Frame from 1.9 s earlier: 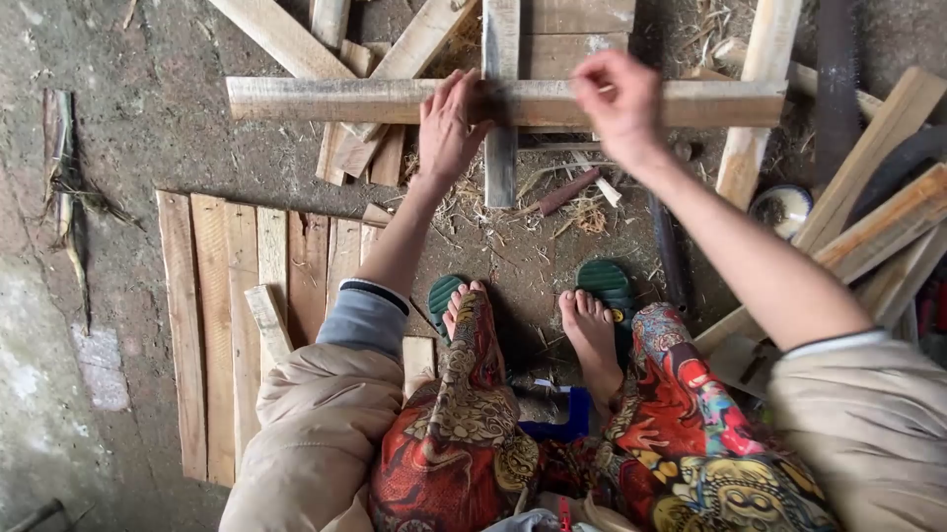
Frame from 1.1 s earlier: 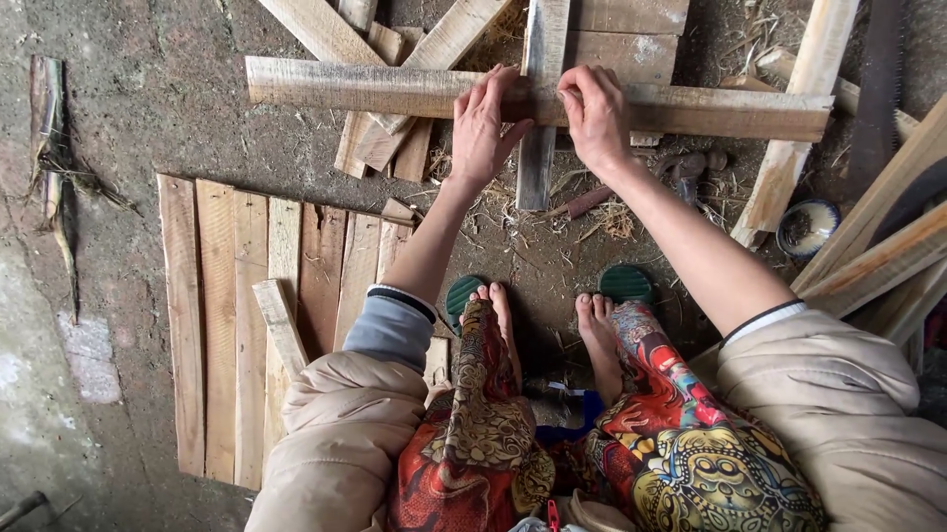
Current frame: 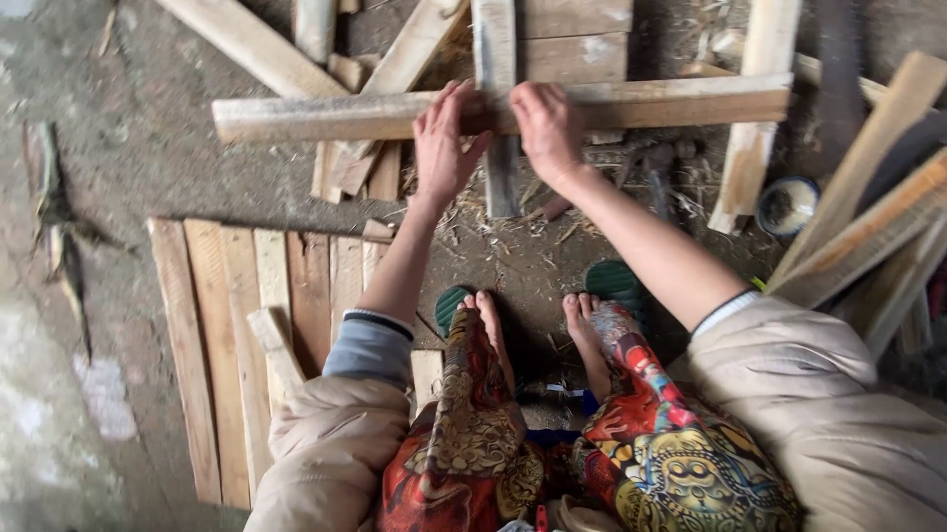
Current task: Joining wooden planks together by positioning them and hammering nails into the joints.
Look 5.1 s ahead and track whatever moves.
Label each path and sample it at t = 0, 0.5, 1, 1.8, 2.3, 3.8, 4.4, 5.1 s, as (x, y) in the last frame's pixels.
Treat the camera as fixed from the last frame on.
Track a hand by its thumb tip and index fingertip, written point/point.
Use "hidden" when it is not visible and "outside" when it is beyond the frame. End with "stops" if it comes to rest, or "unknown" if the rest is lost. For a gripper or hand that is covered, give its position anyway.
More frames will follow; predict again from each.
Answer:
claw hammer with dark handle: (657, 185) (657, 185) (657, 185) (657, 185) (657, 185) (663, 209) (567, 169) (528, 139)
long wooden plank: (500, 111) (497, 110) (493, 111) (489, 112) (494, 112) (505, 116) (488, 116) (475, 113)
left hand: (486, 140)/(469, 85) (481, 141)/(466, 86) (480, 143)/(465, 87) (486, 109)/(479, 98) (485, 105)/(477, 107) (483, 110)/(475, 112) (482, 111)/(472, 109) (480, 110)/(469, 118)
right hand: (512, 101)/(510, 99) (492, 91)/(490, 92) (490, 91)/(490, 93) (481, 92)/(484, 95) (500, 114)/(488, 87) (667, 257)/(680, 263) (566, 230)/(574, 217) (526, 189)/(536, 185)

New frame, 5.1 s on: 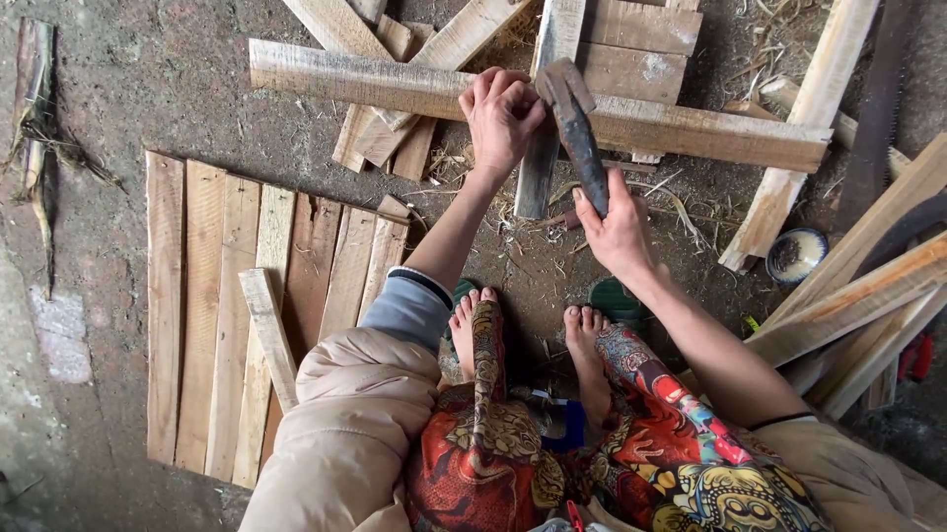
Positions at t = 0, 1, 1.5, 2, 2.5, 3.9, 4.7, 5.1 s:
claw hammer with dark handle: (582, 145) (590, 151) (587, 153) (593, 144) (576, 141) (604, 141) (619, 149) (568, 131)
left hand: (543, 104)/(530, 110) (536, 112)/(535, 99) (515, 134)/(510, 77) (524, 137)/(518, 79) (522, 134)/(519, 77) (552, 142)/(503, 59) (552, 161)/(501, 78) (556, 162)/(502, 74)
right hand: (577, 195)/(587, 192) (590, 200)/(600, 202) (584, 199)/(598, 192) (586, 193)/(609, 135) (571, 187)/(592, 133) (578, 181)/(603, 138) (597, 184)/(630, 139) (564, 172)/(588, 118)

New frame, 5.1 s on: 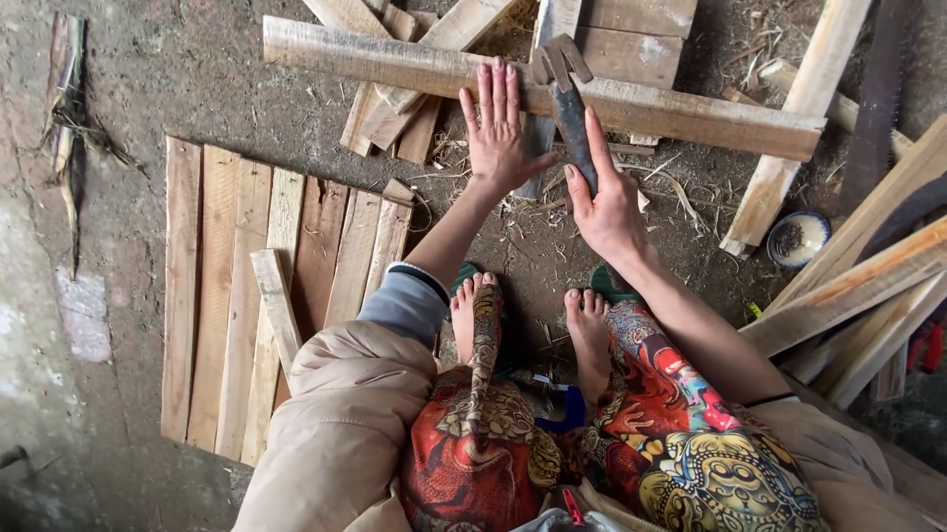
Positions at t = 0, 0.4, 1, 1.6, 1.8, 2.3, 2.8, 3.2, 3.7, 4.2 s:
claw hammer with dark handle: (573, 124) (570, 123) (621, 143) (690, 138) (700, 138) (699, 142) (720, 160) stops
long wooden plank: (540, 90) (533, 91) (526, 93) (550, 90) (544, 89) (564, 87) (555, 81) (555, 79) (560, 77) (538, 83)
left hand: (564, 157)/(510, 70) (561, 158)/(511, 72) (527, 79)/(519, 73) (543, 73)/(542, 68) (533, 65)/(539, 68) (582, 101)/(569, 106) (565, 119)/(563, 110) (569, 103)/(560, 112) (571, 97)/(573, 91) (554, 148)/(558, 54)
right hand: (570, 167)/(594, 112) (578, 168)/(601, 117) (620, 176)/(619, 142) (626, 170)/(633, 139) (631, 173)/(627, 136) (627, 177)/(640, 130) (572, 107)/(610, 87) (561, 117)/(585, 96) (592, 97)/(604, 111) (828, 240)/(831, 244)

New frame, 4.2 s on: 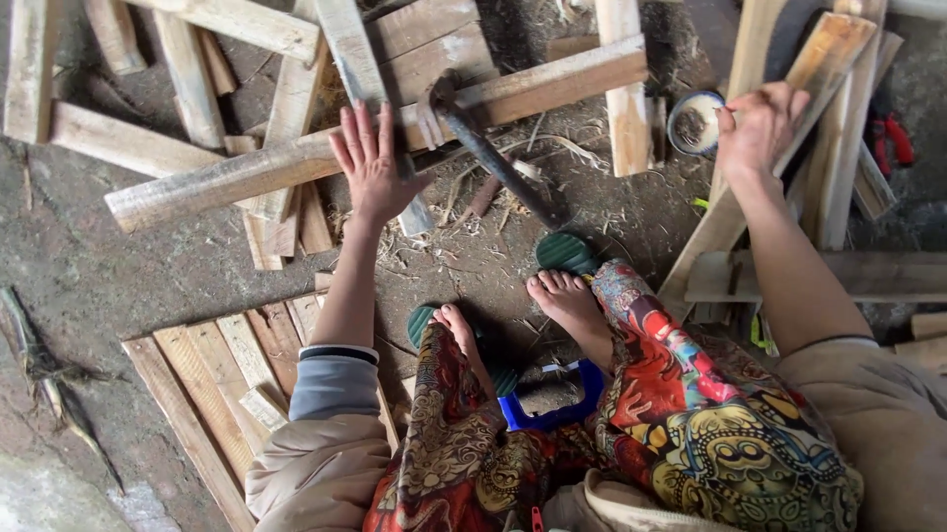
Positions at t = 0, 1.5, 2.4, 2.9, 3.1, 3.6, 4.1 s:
right hand: (726, 108)/(730, 110) (716, 123)/(717, 116) (708, 130)/(701, 126) (707, 131)/(705, 125) (722, 125)/(717, 122) (702, 131)/(696, 124) (727, 92)/(727, 90)

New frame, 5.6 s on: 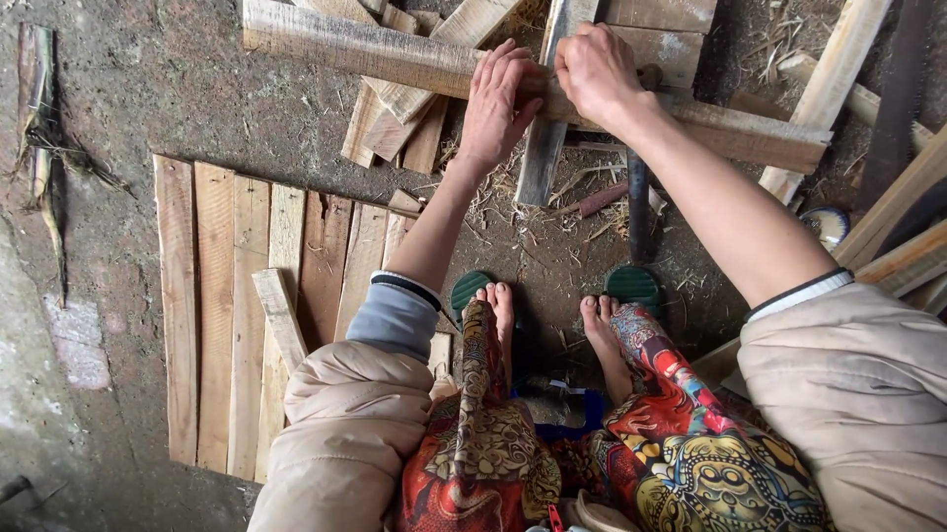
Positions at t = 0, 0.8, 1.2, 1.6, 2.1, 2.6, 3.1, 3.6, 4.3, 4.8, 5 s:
left hand: (538, 104)/(539, 70) (532, 101)/(535, 74) (555, 92)/(549, 77) (555, 86)/(546, 79) (557, 85)/(543, 91) (556, 86)/(549, 83) (540, 98)/(531, 60) (547, 96)/(540, 81) (553, 89)/(546, 83) (553, 89)/(542, 90) (556, 90)/(543, 95)
right hand: (571, 66)/(570, 72) (572, 63)/(562, 47) (544, 47)/(540, 43) (551, 49)/(538, 37) (560, 77)/(559, 75) (556, 75)/(563, 84) (562, 74)/(563, 76) (557, 70)/(559, 78) (549, 78)/(554, 87) (586, 90)/(584, 79) (659, 150)/(661, 141)

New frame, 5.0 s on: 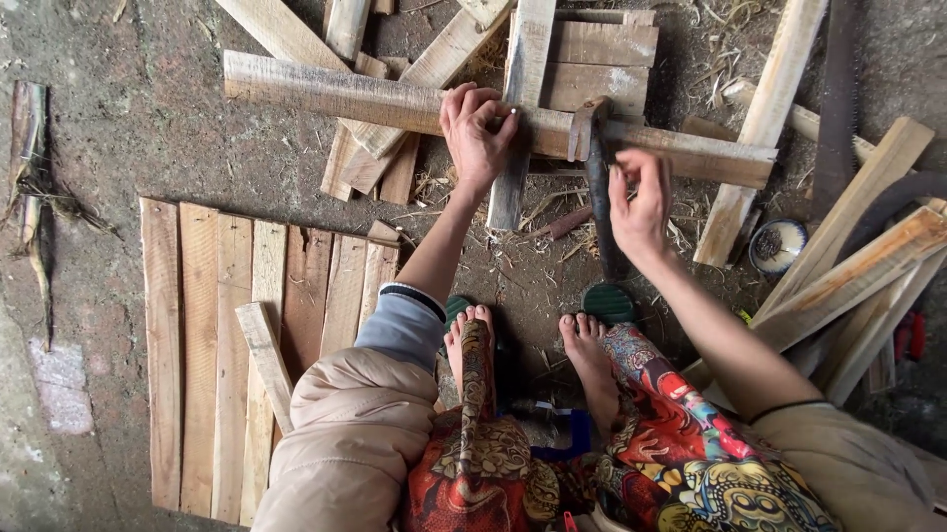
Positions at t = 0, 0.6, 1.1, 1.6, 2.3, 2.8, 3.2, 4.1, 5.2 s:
claw hammer with dark handle: (599, 185) (596, 177) (578, 152) (552, 153) (554, 156) (545, 158) (545, 156) (552, 152) (562, 156)
right hand: (617, 166)/(618, 157) (588, 208)/(595, 196) (563, 179)/(571, 177) (544, 183)/(552, 178) stops

